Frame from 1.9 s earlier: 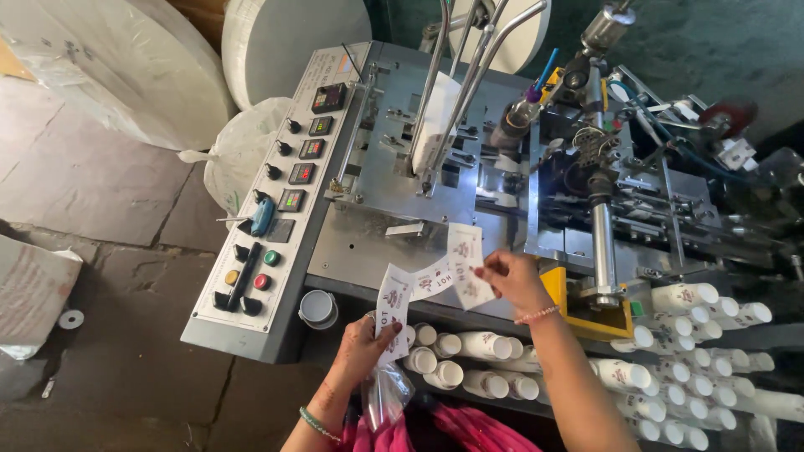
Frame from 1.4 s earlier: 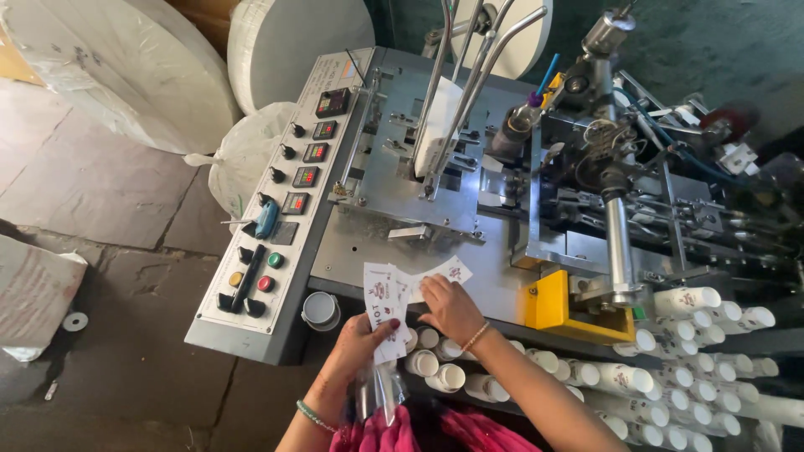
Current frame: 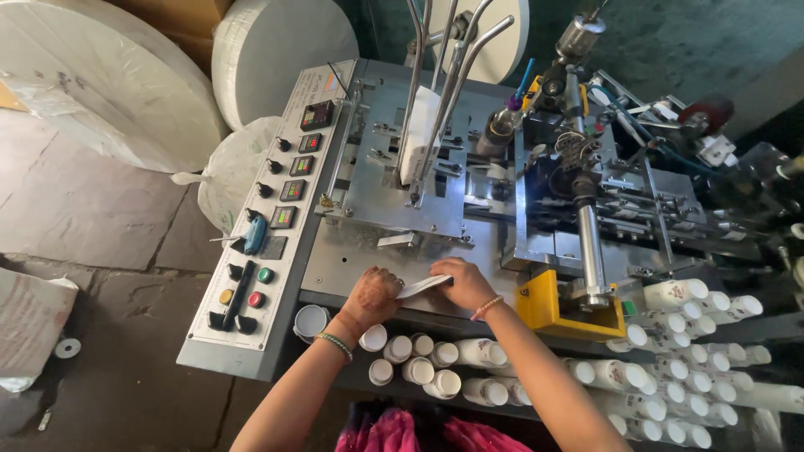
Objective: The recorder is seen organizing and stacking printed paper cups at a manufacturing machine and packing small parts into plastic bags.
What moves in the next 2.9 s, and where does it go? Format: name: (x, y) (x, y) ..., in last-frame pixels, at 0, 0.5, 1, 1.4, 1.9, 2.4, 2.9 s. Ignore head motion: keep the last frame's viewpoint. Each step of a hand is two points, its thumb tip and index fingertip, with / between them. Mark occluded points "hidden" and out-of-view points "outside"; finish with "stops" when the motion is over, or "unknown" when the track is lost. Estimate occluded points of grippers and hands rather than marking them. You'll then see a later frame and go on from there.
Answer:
bunch of printed paper cup blanks: (422, 286) (414, 289) (408, 287) (404, 310) (424, 291) (408, 293) outside
clear plastic bag: hidden hidden hidden (374, 349) (367, 363) (354, 368) (334, 390)
left hand: (400, 302)/(397, 294) (395, 301)/(397, 290) (400, 297)/(397, 292) (417, 317)/(407, 308) (413, 313)/(402, 319) (379, 305)/(392, 317) (336, 316)/(345, 329)
right hand: (441, 286)/(432, 273) (425, 301)/(421, 281) (416, 288)/(413, 282) (426, 306)/(419, 297) (446, 293)/(442, 286) (438, 279)/(435, 282) (539, 5)/outside

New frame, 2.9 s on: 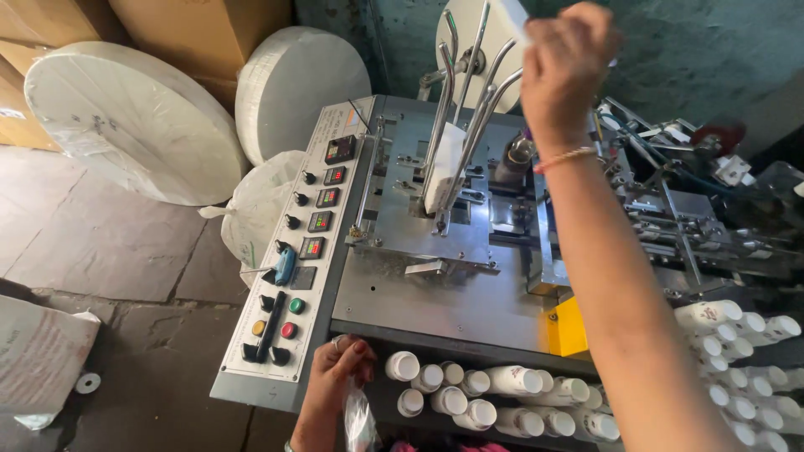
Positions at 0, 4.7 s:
left hand: (359, 345)/(367, 358) outside

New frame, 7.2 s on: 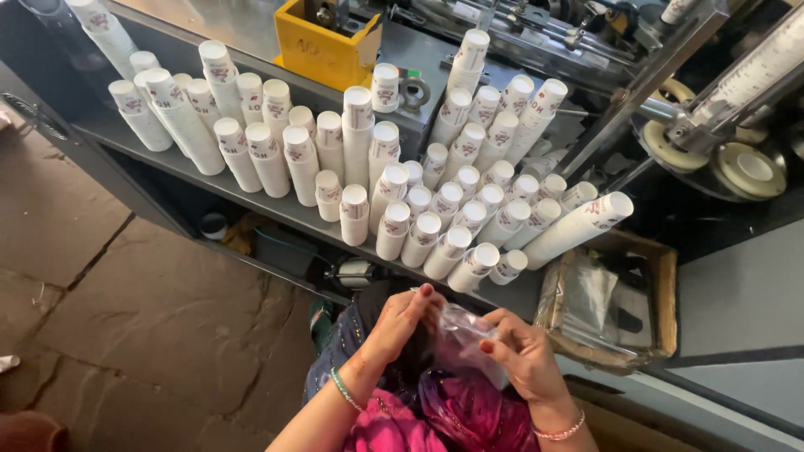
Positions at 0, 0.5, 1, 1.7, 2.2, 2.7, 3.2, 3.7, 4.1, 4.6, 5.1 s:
clear plastic bag: (465, 342) (472, 329) (473, 360) (472, 335) (479, 350) (499, 374) (530, 328) (466, 340) (483, 365) outside hidden
stack of printed paper cups: (474, 267) (474, 267) (474, 267) (474, 267) (474, 267) (474, 267) (474, 267) (466, 331) (490, 362) outside hidden
left hand: (427, 288)/(439, 304) (442, 308)/(455, 314) (423, 359)/(425, 355) (462, 319)/(453, 335) (461, 312)/(464, 310) (466, 334)/(466, 334) (473, 315)/(475, 316) (447, 307)/(448, 304) (485, 340)/(491, 320) (503, 353)/(503, 352) (480, 350)/(482, 352)
right hand: (487, 345)/(498, 352) (496, 334)/(499, 335) (526, 322)/(516, 318) (489, 345)/(484, 343) (523, 359)/(515, 361) (493, 335)/(489, 344) (503, 293)/(502, 291) (485, 292)/(484, 287) (514, 320)/(513, 315) (609, 403)/(618, 398) (588, 307)/(587, 296)

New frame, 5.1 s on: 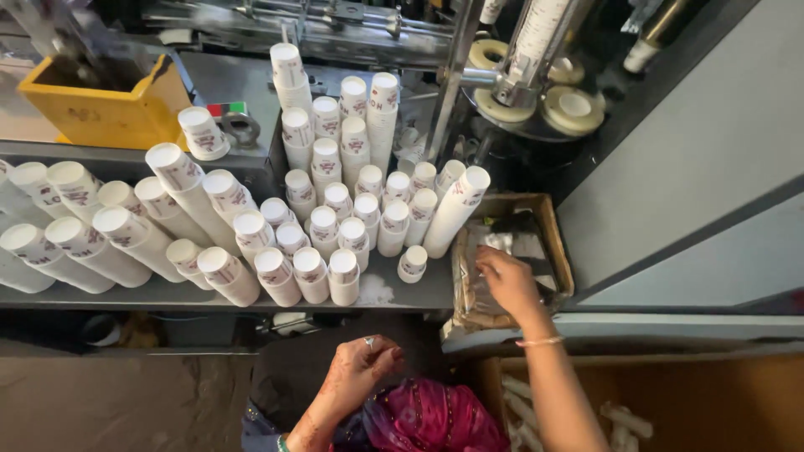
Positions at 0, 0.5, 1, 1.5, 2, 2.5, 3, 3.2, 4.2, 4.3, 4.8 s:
clear plastic bag: (484, 270) (438, 333) (378, 391) (402, 352) (403, 372) (404, 270) (393, 350) (390, 389) hidden hidden hidden
stack of printed paper cups: (393, 227) (393, 227) (376, 239) (358, 283) (358, 283) (358, 283) (382, 347) (387, 397) hidden hidden hidden
clear plastic bag: hidden hidden hidden hidden hidden hidden hidden hidden (485, 249) (487, 250) (443, 324)
left hand: (396, 351)/(399, 352) (407, 303)/(414, 298) (382, 360)/(380, 358) (383, 344)/(392, 325) (385, 359)/(381, 367) (348, 280)/(354, 279) (354, 318)/(352, 312) (366, 315)/(364, 306) (406, 357)/(409, 360) (402, 354)/(403, 358) (420, 301)/(424, 305)
right hand: (484, 266)/(481, 256) (450, 326)/(445, 326) (383, 237)/(384, 219) (394, 332)/(386, 315) (385, 342)/(390, 341) (385, 249)/(382, 245) (370, 300)/(364, 297) (366, 342)/(361, 340) (486, 280)/(475, 269) (482, 275)/(475, 267) (469, 327)/(467, 328)

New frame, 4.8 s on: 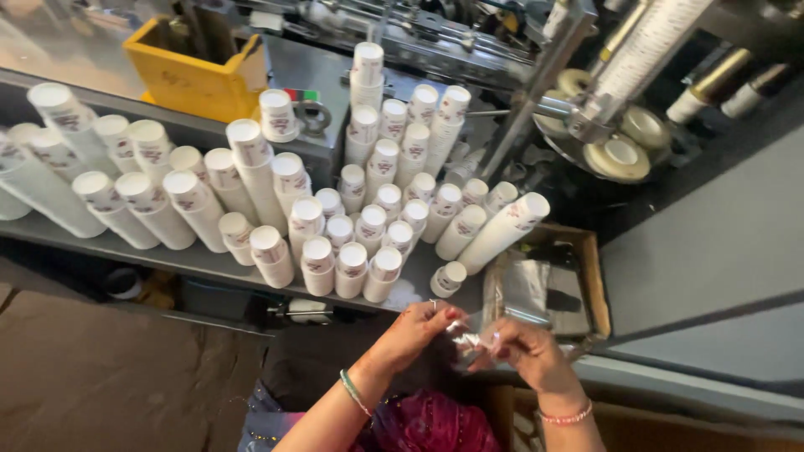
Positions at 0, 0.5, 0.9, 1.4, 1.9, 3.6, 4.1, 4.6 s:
clear plastic bag: (472, 342) (433, 385) (410, 378) (420, 360) (428, 374) (570, 432) hidden hidden
stack of printed paper cups: (413, 221) (412, 214) (405, 279) (402, 280) (402, 280) (571, 431) hidden hidden
clear plastic bag: hidden hidden hidden hidden hidden hidden (509, 278) (469, 346)
left hand: (453, 314)/(456, 319) (412, 353)/(405, 359) (406, 367)/(413, 365) (395, 337)/(402, 322) (416, 363)/(411, 359) (360, 429)/(372, 418) (411, 431)/(422, 424) (428, 336)/(435, 344)
right hand: (500, 351)/(498, 351) (422, 220)/(424, 209) (419, 279)/(425, 265) (431, 348)/(430, 352) (416, 327)/(416, 330) (530, 371)/(537, 366) (511, 282)/(507, 277) (494, 346)/(489, 336)

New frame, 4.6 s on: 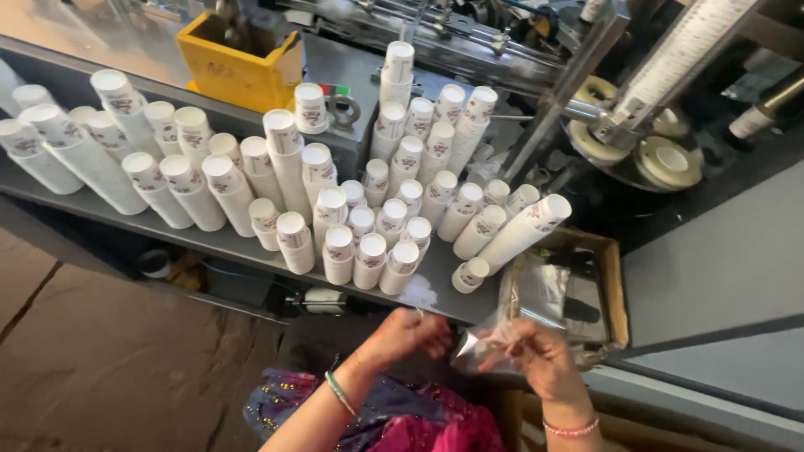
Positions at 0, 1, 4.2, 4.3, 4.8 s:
clear plastic bag: (484, 349) (452, 376) hidden hidden hidden
clear plastic bag: hidden hidden (508, 291) (479, 311) (399, 326)
left hand: (442, 338)/(449, 346) (418, 339)/(418, 339) unknown
right hand: (509, 350)/(504, 339) (444, 330)/(442, 340) (526, 311)/(524, 302) (507, 332)/(499, 326) (417, 316)/(414, 316)

